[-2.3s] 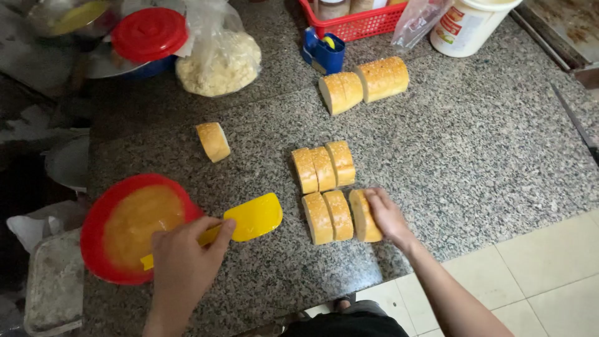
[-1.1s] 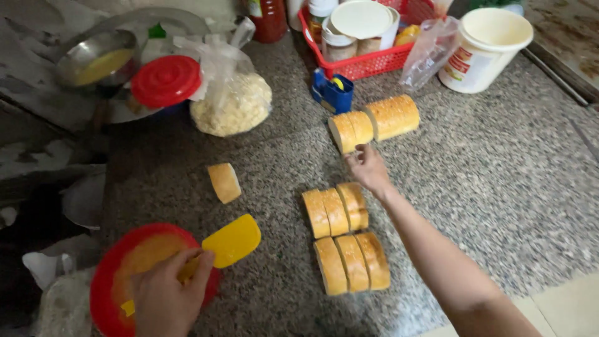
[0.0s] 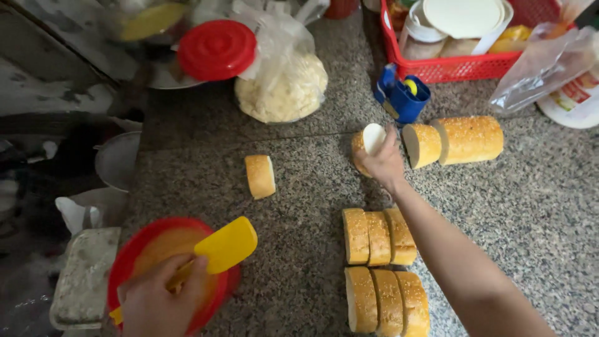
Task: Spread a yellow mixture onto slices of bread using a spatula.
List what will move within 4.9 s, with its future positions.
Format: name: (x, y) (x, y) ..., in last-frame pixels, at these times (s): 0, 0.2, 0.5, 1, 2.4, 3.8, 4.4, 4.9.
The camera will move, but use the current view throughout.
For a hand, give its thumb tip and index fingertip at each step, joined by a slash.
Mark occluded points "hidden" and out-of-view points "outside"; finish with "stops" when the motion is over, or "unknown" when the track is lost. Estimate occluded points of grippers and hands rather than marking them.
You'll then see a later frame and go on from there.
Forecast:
yellow spatula: (206, 254) (180, 276) (138, 310) (145, 306) (149, 304) (119, 305) (162, 292) (98, 317)
sesame bread slice: (368, 147) (345, 178) (312, 235) (255, 281) (223, 302) (254, 290) (254, 281) (241, 270)
left hand: (197, 266)/(189, 262) (173, 291)/(164, 291) (131, 329)/(126, 318) (131, 306)/(129, 311) (139, 326)/(129, 303) (102, 306)/(105, 313) (140, 291)/(143, 301) (89, 329)/(77, 316)
right hand: (359, 152)/(392, 124) (346, 180)/(362, 150) (344, 207)/(306, 212) (269, 248)/(256, 250) (246, 261)/(219, 261) (271, 255)/(257, 255) (272, 251)/(251, 254) (262, 243)/(247, 236)

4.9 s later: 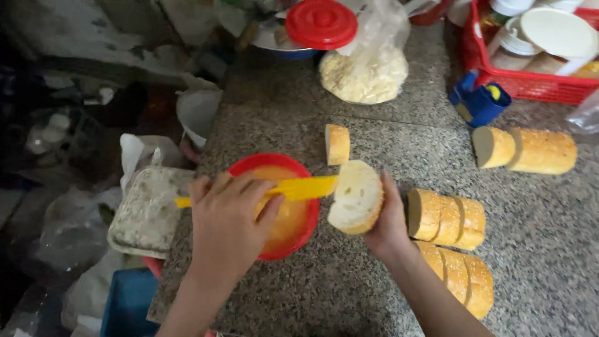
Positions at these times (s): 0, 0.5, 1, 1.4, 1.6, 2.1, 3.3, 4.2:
yellow spatula: (284, 191) (300, 221) (347, 202) (351, 236) (318, 184) (329, 223) (251, 205) (280, 207)
sesame bread slice: (357, 198) (373, 196) (358, 238) (359, 232) (358, 235) (375, 229) (345, 203) (355, 216)
left hand: (276, 199)/(267, 186) (271, 232)/(287, 214) (348, 188)/(327, 185) (348, 215)/(335, 204) (312, 175)/(297, 178) (328, 219)/(316, 222) (257, 199)/(240, 203) (269, 203)/(262, 211)
right hand: (388, 174)/(358, 174) (404, 173)/(368, 171) (360, 198)/(339, 198) (360, 194)/(341, 211) (364, 193)/(341, 209) (378, 186)/(352, 204) (334, 220)/(355, 181) (385, 183)/(356, 193)

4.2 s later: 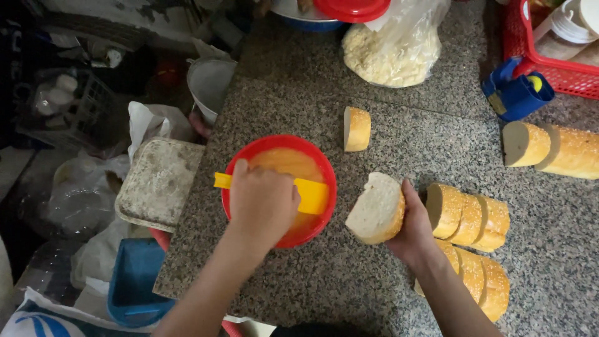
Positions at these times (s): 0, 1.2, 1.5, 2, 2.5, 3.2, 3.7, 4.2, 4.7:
yellow spatula: (299, 195) (335, 176) (341, 207) (307, 184) (318, 194) (295, 193) (309, 195) (307, 179) (323, 214)
sesame bread slice: (376, 209) (364, 209) (387, 200) (381, 212) (386, 215) (378, 212) (377, 209) (375, 194) (393, 197)
left hand: (288, 190)/(280, 197) (312, 173)/(317, 165) (321, 215)/(331, 198) (312, 186)/(292, 181) (318, 194)/(305, 193) (277, 191)/(272, 198) (287, 190)/(287, 198) (307, 186)/(293, 178) (296, 215)/(306, 205)
right hand: (414, 177)/(378, 184) (406, 178)/(368, 180) (426, 174)/(381, 171) (421, 176)/(385, 175) (426, 174)/(386, 175) (416, 187)/(384, 191) (411, 186)/(378, 190) (421, 175)/(384, 172) (434, 173)/(391, 169)

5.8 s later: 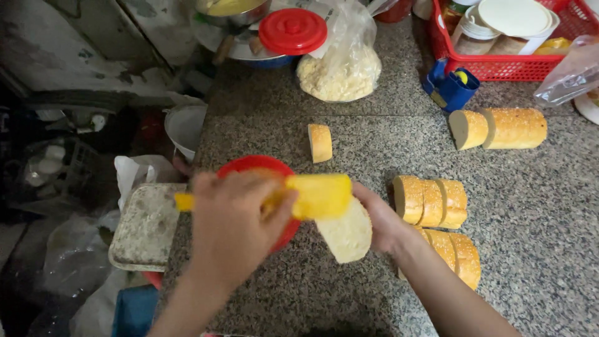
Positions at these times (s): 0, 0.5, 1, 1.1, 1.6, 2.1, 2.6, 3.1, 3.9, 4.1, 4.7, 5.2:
yellow spatula: (295, 197) (336, 226) (399, 214) (395, 213) (384, 206) (384, 196) (371, 190) (346, 195) (288, 200) (332, 173) (347, 153) (330, 154)
sesame bread slice: (345, 227) (388, 209) (493, 223) (513, 222) (478, 203) stops
sesame bread slice: (468, 129) (468, 129) (468, 129) (468, 129) (468, 129) (468, 129) (465, 118) (435, 123) (350, 151) stops
sesame bread slice: (495, 128) (495, 128) (495, 128) (495, 128) (495, 128) (495, 128) (495, 128) (495, 128) (495, 128) (495, 128) (481, 116) (466, 113)
left hand: (292, 186)/(285, 184) (334, 227)/(318, 229) (396, 214)/(378, 214) (395, 213)/(377, 213) (388, 207)/(367, 216) (386, 197)/(368, 201) (372, 191)/(359, 195) (349, 195)/(332, 201) (289, 202)/(274, 213) (335, 178)/(319, 182) (349, 158)/(336, 157) (334, 157)/(318, 158)
right hand: (348, 181)/(325, 203) (407, 175)/(380, 186) (543, 195)/(502, 199) (566, 197)/(527, 203) (509, 180)/(496, 182) (509, 156)/(501, 155) (480, 123)/(501, 105) (451, 118)/(481, 98) (378, 136)/(403, 120) (452, 122)/(470, 114) (485, 112)/(505, 114) (461, 111)/(498, 93)

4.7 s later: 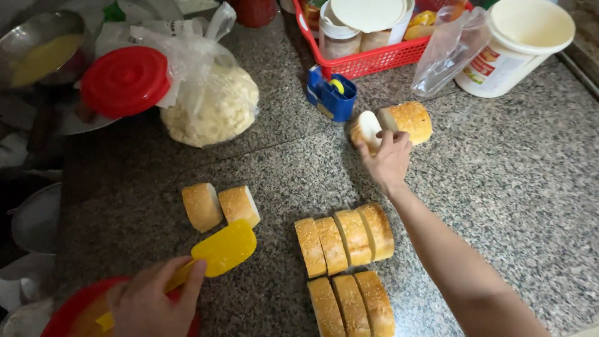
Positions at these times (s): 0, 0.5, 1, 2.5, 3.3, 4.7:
yellow spatula: (198, 259) (177, 266) outside outside outside outside
sesame bread slice: (366, 132) (353, 130) (279, 194) (227, 301) (227, 299) (217, 319)
left hand: (198, 269)/(186, 269) (178, 275)/(163, 276) outside outside outside outside
right hand: (360, 140)/(381, 136) (339, 140)/(370, 113) (285, 177)/(252, 190) (186, 299)/(178, 306) (197, 295)/(186, 300) (181, 319)/(163, 315)

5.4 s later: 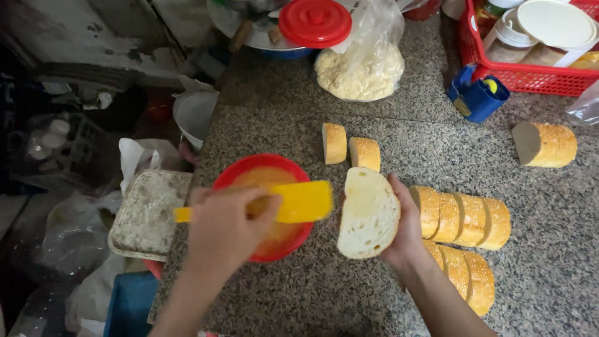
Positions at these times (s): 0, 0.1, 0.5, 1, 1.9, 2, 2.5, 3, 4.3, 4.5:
yellow spatula: (275, 204) (254, 198) (281, 201) (281, 201) (291, 217) (291, 210) (350, 226) (312, 181) (241, 206) (239, 205)
sesame bread slice: (369, 213) (369, 211) (362, 209) (361, 208) (367, 192) (359, 198) (355, 226) (357, 226) (343, 212) (338, 206)
left hand: (276, 197)/(265, 200) (261, 191)/(242, 198) (266, 204)/(260, 211) (266, 199)/(261, 210) (268, 223)/(279, 210) (283, 211)/(276, 204) (353, 222)/(337, 210) (312, 170)/(293, 177) (248, 203)/(232, 207) (247, 201)/(229, 206)
right hand: (396, 175)/(360, 179) (396, 172)/(361, 177) (386, 181)/(359, 184) (383, 182)/(354, 184) (395, 169)/(361, 168) (384, 172)/(352, 175) (350, 191)/(331, 206) (362, 185)/(338, 203) (332, 232)/(365, 195) (331, 224)/(349, 184)

